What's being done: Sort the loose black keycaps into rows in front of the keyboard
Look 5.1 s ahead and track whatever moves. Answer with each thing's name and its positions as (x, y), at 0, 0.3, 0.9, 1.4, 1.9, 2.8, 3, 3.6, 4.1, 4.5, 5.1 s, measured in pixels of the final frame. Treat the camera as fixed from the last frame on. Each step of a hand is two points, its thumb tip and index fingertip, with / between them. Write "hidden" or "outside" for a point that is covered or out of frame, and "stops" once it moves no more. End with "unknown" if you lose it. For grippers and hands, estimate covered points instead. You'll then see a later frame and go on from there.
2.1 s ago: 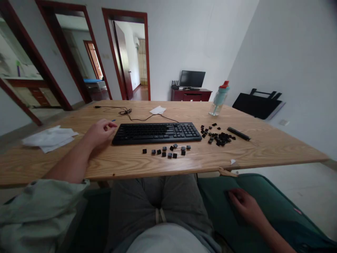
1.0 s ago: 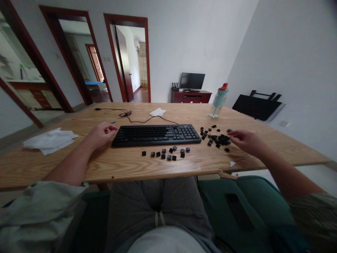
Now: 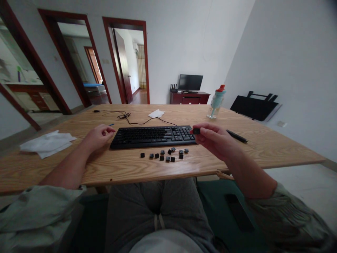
black keycap: (196, 131) (192, 132) (186, 166) (180, 160) stops
black keycap: hidden hidden hidden hidden hidden hidden hidden hidden hidden (209, 123) (202, 127)
right hand: (199, 130)/(193, 128) (194, 130)/(188, 129) (188, 164)/(184, 165) (180, 161)/(178, 161) (215, 128)/(214, 123) (212, 133)/(213, 134) (211, 133)/(213, 134) (210, 133)/(212, 134) (210, 133)/(212, 135) (209, 124)/(208, 127) (204, 129)/(201, 130)

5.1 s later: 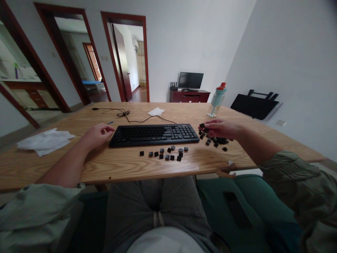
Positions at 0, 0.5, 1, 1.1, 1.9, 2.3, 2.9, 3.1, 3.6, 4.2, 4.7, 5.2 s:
black keycap: (202, 126) (175, 134) (165, 134) (163, 134) (149, 134) (149, 135) (125, 153) (125, 155) (125, 155) (123, 152) stops
left hand: (113, 133)/(113, 132) (160, 139)/(166, 126) (155, 135)/(158, 130) (154, 136)/(155, 129) (153, 137)/(150, 132) (154, 138)/(153, 133) (124, 156)/(125, 153) (125, 158)/(125, 155) (125, 158)/(125, 155) (123, 155)/(124, 151) stops
right hand: (204, 127)/(201, 128) (178, 135)/(175, 135) (168, 129)/(170, 128) (169, 129)/(171, 129) (170, 129)/(173, 129) (169, 131)/(176, 133) (190, 158)/(195, 160) (194, 161)/(194, 161) (192, 161)/(189, 158) stops

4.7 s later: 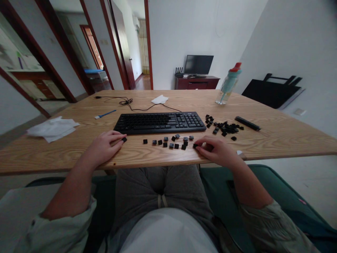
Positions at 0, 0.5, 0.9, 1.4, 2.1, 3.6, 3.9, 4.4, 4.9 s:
black keycap: hidden hidden hidden hidden hidden hidden (233, 124) (227, 110) (242, 128)
right hand: (197, 148)/(195, 147) (197, 149)/(195, 147) (195, 150)/(192, 149) (193, 150)/(191, 149) (199, 153)/(195, 151) (236, 126)/(230, 125) (233, 125)/(231, 126) (228, 111)/(224, 113) (227, 111)/(226, 110)

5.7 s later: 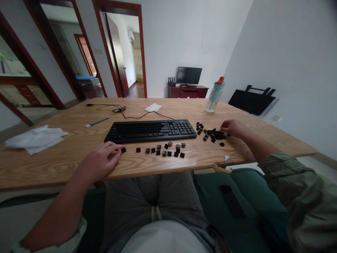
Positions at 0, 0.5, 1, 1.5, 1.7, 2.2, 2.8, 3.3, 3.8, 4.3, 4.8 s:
black keycap: (229, 135) (227, 135) (216, 126) (209, 128) (200, 145) (190, 154) stops
black keycap: hidden hidden hidden hidden hidden hidden hidden (216, 125) (204, 124) hidden hidden
left hand: (121, 152)/(124, 149) (121, 152)/(123, 149) (121, 153)/(123, 150) (121, 153)/(123, 150) (121, 152)/(123, 150) (121, 153)/(123, 150) (120, 152)/(123, 150) (120, 153)/(123, 150) (120, 153)/(122, 150) (120, 153)/(122, 151) (138, 201)/(147, 196)
right hand: (221, 129)/(222, 129) (227, 136)/(228, 136) (218, 125)/(214, 127) (211, 128)/(205, 127) (200, 145)/(197, 146) (190, 153)/(188, 151) (221, 132)/(219, 133) (214, 126)/(213, 127) (205, 124)/(200, 125) (206, 140)/(202, 139) (172, 205)/(165, 195)

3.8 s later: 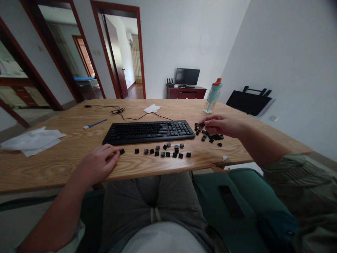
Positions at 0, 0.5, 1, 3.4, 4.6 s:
black keycap: (202, 125) hidden hidden hidden (111, 154)
left hand: (119, 154)/(121, 152) (119, 154)/(121, 152) (137, 202)/(146, 198) unknown
right hand: (203, 125)/(198, 126) (204, 141)/(201, 139) (171, 207)/(164, 196) (177, 199)/(173, 198) (181, 198)/(174, 197)

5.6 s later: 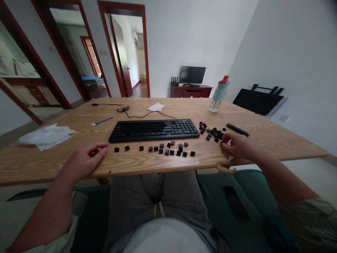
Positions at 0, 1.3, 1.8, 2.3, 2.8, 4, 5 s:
black keycap: (222, 144) (203, 153) (201, 151) stops
left hand: (107, 149)/(107, 147) (107, 150)/(108, 148) (107, 151)/(109, 148) (108, 152)/(110, 150) (138, 150)/(141, 147) (122, 125)/(124, 125) (121, 125)/(123, 125)
right hand: (222, 145)/(222, 143) (206, 157)/(201, 155) (202, 154)/(199, 152) (202, 153)/(199, 151) (201, 154)/(200, 149) (206, 151)/(205, 148) (206, 151)/(205, 149)

